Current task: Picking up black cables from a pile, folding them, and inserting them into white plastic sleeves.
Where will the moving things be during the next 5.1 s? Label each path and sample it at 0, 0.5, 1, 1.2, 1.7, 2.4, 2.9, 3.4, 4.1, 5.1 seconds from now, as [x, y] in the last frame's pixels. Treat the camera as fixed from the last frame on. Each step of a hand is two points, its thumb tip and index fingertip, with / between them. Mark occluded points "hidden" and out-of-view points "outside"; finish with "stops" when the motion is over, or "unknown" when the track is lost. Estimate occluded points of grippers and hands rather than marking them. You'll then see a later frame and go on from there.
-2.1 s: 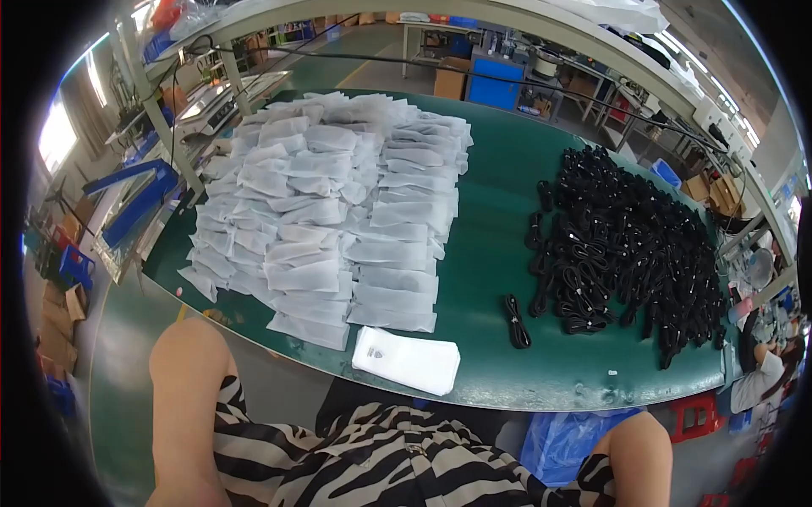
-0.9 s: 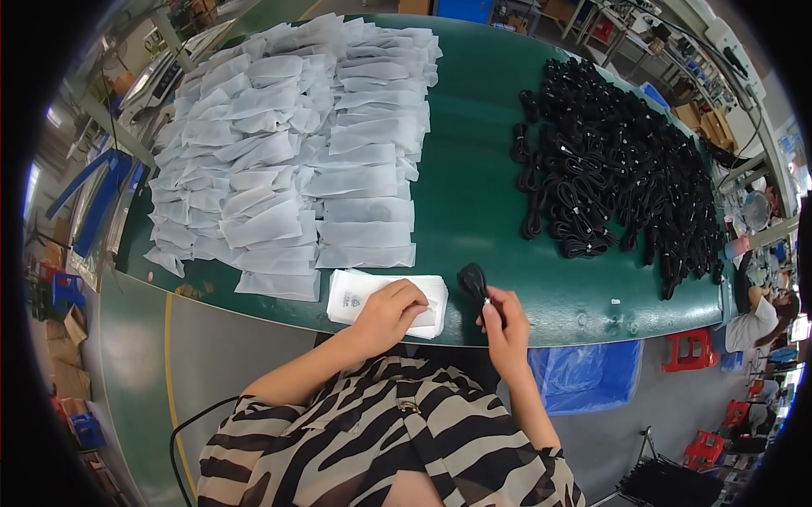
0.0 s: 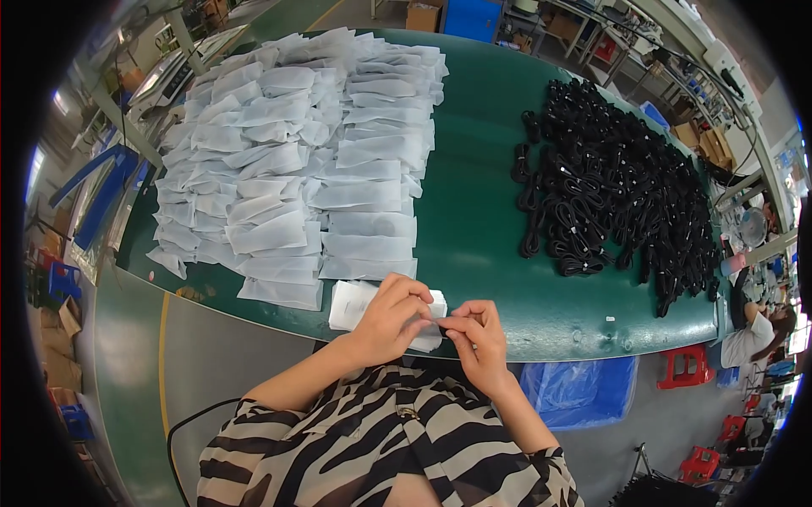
white plastic sleeve: [403, 317] [345, 241] [348, 223] stops
coiled black cable: [530, 236] [529, 250] [528, 262] [512, 272] [469, 329] [507, 303] [486, 306] [461, 341] [464, 333] hidden
white plastic sleeve: hidden [373, 310] [373, 310] [373, 310] [381, 313] [366, 307] [379, 317] [383, 314] [382, 315] [420, 296]
left hand: [423, 321]/[423, 316] [336, 205]/[340, 207] [422, 326]/[425, 312] [427, 338]/[428, 328] [425, 322]/[422, 319] [440, 314]/[441, 306] [420, 311]/[419, 308] [417, 313]/[417, 311] [414, 323]/[415, 322] [429, 287]/[427, 285]
right hand: [447, 332]/[445, 315] [492, 248]/[500, 227] [509, 272]/[521, 263] [514, 284]/[521, 269] [469, 336]/[474, 310] [508, 306]/[509, 288] [485, 314]/[500, 301] [464, 351]/[472, 343] [469, 344]/[478, 336] [451, 315]/[458, 294]

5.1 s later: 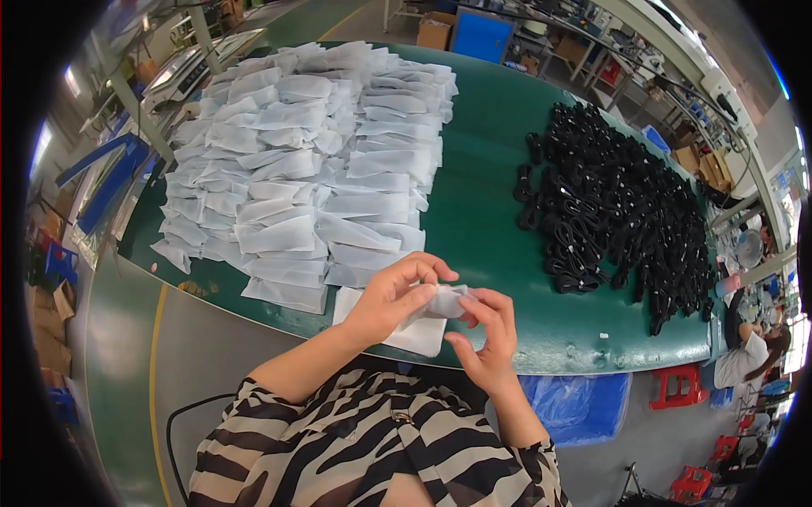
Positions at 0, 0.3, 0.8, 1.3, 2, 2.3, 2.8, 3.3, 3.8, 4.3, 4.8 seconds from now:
white plastic sleeve: [429, 300] [406, 255] [372, 236] [380, 233] [376, 258] [376, 258] [376, 258] [376, 258] hidden hidden hidden
stack of empty white sleeves: [391, 324] [391, 324] [391, 324] [391, 324] [390, 324] [391, 328] [407, 334] [415, 333] [490, 316] stops
left hand: [435, 295]/[433, 294] [401, 266]/[405, 244] [361, 263]/[367, 209] [364, 278]/[373, 230] [367, 348]/[377, 293] [365, 346]/[381, 294] [386, 355]/[397, 297] [399, 353]/[404, 299] [466, 336]/[466, 287] [392, 370]/[400, 346] [307, 355]/[302, 354]
right hand: [453, 324]/[462, 304] [433, 251]/[442, 254] [397, 234]/[408, 226] [390, 245]/[412, 216] [409, 323]/[431, 294] [407, 332]/[426, 310] [424, 334]/[437, 318] [431, 361]/[429, 311] [502, 333]/[505, 297] [449, 418]/[447, 422] [441, 349]/[439, 351]

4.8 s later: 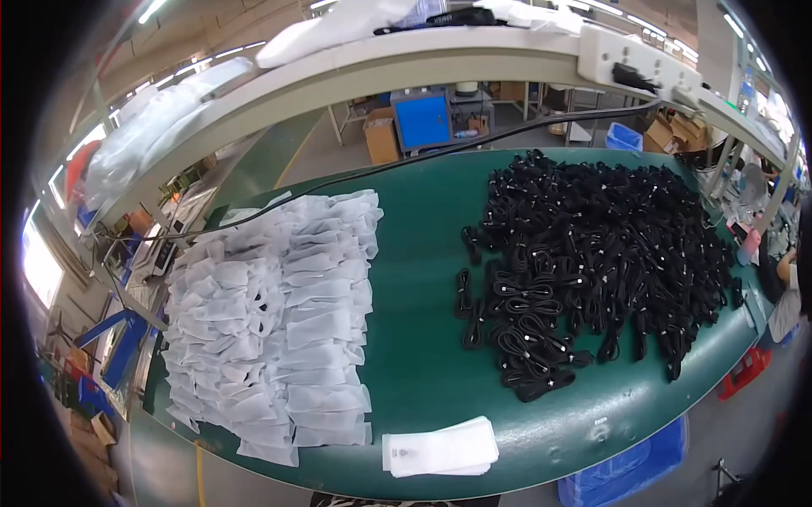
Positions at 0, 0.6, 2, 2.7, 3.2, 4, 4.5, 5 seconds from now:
left hand: [314, 489]/[312, 488] [299, 471]/[298, 471] outside outside outside outside outside outside
right hand: [461, 455]/[462, 457] [467, 436]/[465, 437] [553, 490]/[548, 490] [553, 496]/[554, 495] outside outside [552, 485]/[541, 494] outside

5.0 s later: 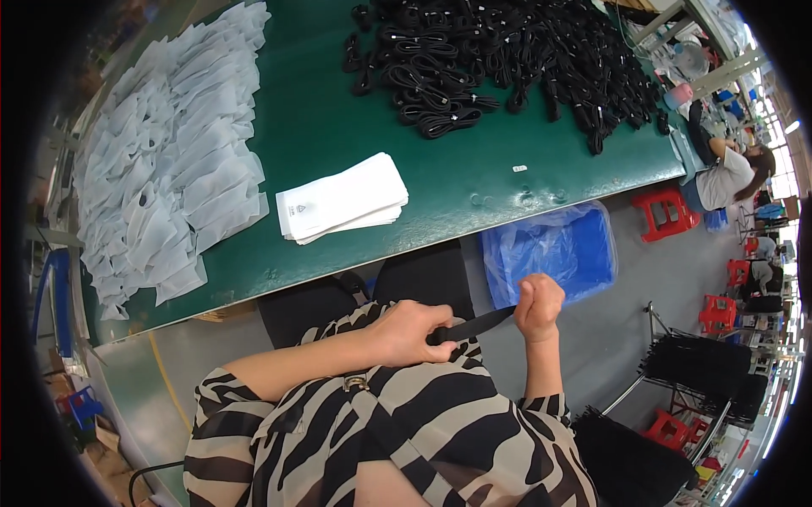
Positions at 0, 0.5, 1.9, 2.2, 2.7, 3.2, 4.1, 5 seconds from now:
white plastic sleeve: hidden hidden hidden hidden hidden [340, 195] [340, 195] [342, 217]
left hand: [451, 351]/[440, 329] [453, 363]/[442, 344] [306, 412]/[306, 416] [310, 406]/[312, 409] [310, 427]/[327, 427] [334, 333]/[338, 326] [433, 359]/[422, 342] [377, 251]/[376, 181]
right hand: [518, 278]/[519, 283] [565, 304]/[556, 309] [461, 329]/[465, 332] [463, 313]/[469, 316] [471, 313]/[473, 313] [468, 308]/[472, 316] [512, 325]/[528, 343] [405, 104]/[410, 81]

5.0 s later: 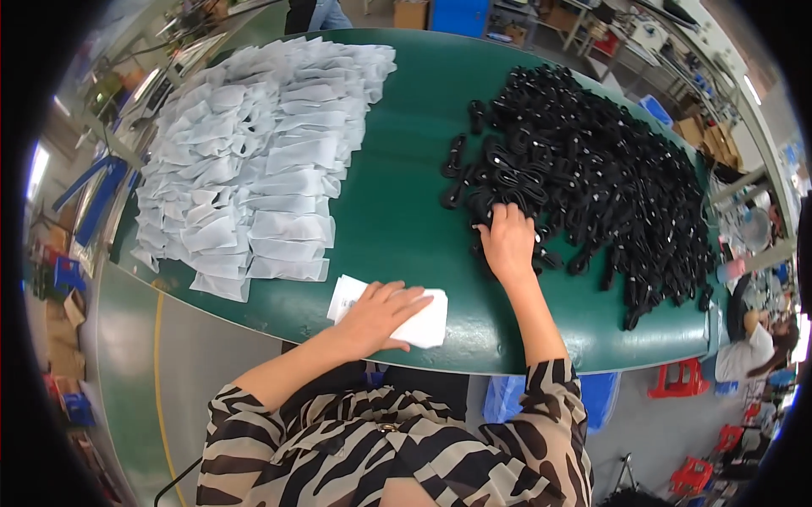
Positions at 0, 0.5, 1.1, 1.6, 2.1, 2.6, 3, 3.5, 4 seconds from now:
coiled black cable: [483, 210] [472, 283] [464, 335] [448, 341] [434, 336] hidden hidden hidden hidden
white plastic sleeve: [388, 311] [386, 311] [388, 311] [384, 309] [400, 302] [391, 299] [363, 249] hidden hidden
coiled black cable: hidden hidden [507, 273] [507, 273] [507, 273] [507, 273] [507, 273] [502, 270] [473, 326]
left hand: [404, 351]/[429, 297] [424, 329]/[422, 321] [422, 324]/[420, 323] [416, 328]/[415, 326] [411, 323]/[405, 320] [386, 290]/[383, 285] [349, 270]/[354, 234] [401, 316]/[407, 301] [420, 327]/[418, 322]
right hand: [483, 229]/[496, 210] [466, 296]/[484, 261] [456, 344]/[469, 317] [445, 353]/[442, 331] [430, 337]/[432, 323] [398, 308]/[406, 298] [438, 282]/[433, 274] [505, 282]/[512, 264] [469, 337]/[474, 309]

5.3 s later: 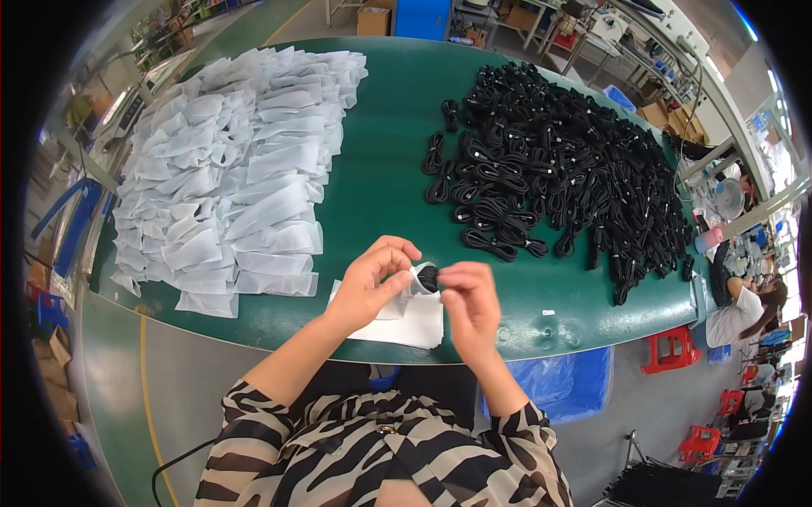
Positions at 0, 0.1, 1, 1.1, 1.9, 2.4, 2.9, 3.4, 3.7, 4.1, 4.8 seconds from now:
coiled black cable: [429, 278] [414, 265] hidden hidden hidden hidden hidden hidden hidden hidden hidden
white plastic sleeve: [406, 286] [389, 276] [355, 228] stops
coiled black cable: [488, 245] [488, 245] [483, 261] [485, 269] [455, 331] [450, 336] [436, 311] hidden hidden hidden hidden
white plastic sleeve: hidden [388, 317] [388, 317] [388, 317] [383, 313] [398, 303] [410, 305] [371, 251] stops
coiled black cable: hidden hidden [521, 241] [521, 241] [521, 241] [521, 241] [521, 241] [516, 243] [502, 269] [462, 329] [444, 316]
white plastic sleeve: hidden hidden hidden hidden hidden hidden hidden [383, 317] [383, 317] [383, 315] [417, 311]
left hand: [407, 275]/[403, 274] [393, 249]/[393, 251] [410, 250]/[409, 240] [419, 298]/[419, 289] [419, 326]/[418, 322] [422, 339]/[424, 335] [416, 303]/[411, 297] [393, 235]/[388, 227] [424, 331]/[426, 319] [419, 322]/[419, 316] [427, 311]/[421, 304]
right hand: [445, 292]/[453, 275] [441, 289]/[434, 277] [490, 273]/[494, 252] [489, 277]/[497, 256] [460, 344]/[462, 321] [451, 339]/[449, 322] [437, 321]/[439, 295] [526, 257]/[531, 243] [512, 280]/[517, 271] [478, 344]/[484, 332] [445, 333]/[444, 314]

